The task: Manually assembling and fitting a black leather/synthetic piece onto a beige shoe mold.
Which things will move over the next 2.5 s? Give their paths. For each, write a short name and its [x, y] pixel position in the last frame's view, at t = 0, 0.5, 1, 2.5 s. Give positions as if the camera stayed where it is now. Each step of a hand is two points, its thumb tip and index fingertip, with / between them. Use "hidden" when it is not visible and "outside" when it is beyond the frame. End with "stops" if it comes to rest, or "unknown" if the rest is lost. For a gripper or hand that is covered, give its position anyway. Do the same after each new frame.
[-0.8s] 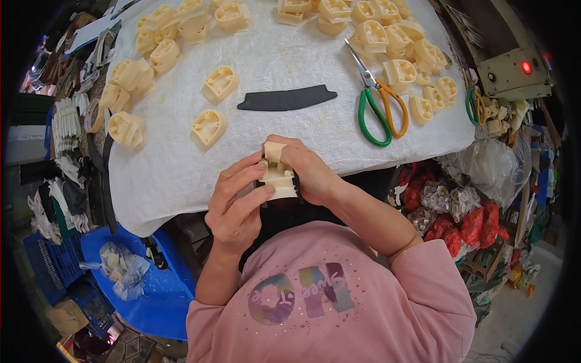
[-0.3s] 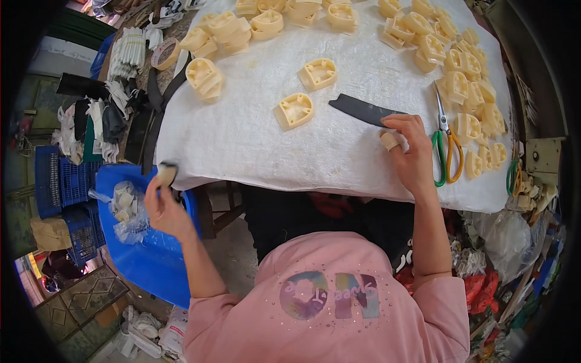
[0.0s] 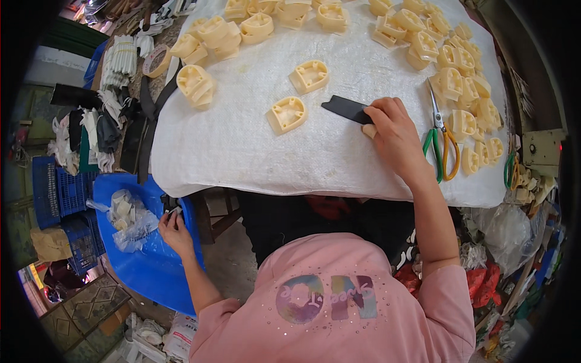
black leather strip: [354, 111] [350, 110] [353, 109] [372, 106]
left hand: [177, 217]/[173, 210] [202, 169]/[199, 156] [332, 153]/[345, 146] [356, 122]/[353, 115]
right hand: [371, 126]/[370, 115] [368, 126]/[369, 123] [373, 118]/[371, 115] [392, 99]/[386, 94]

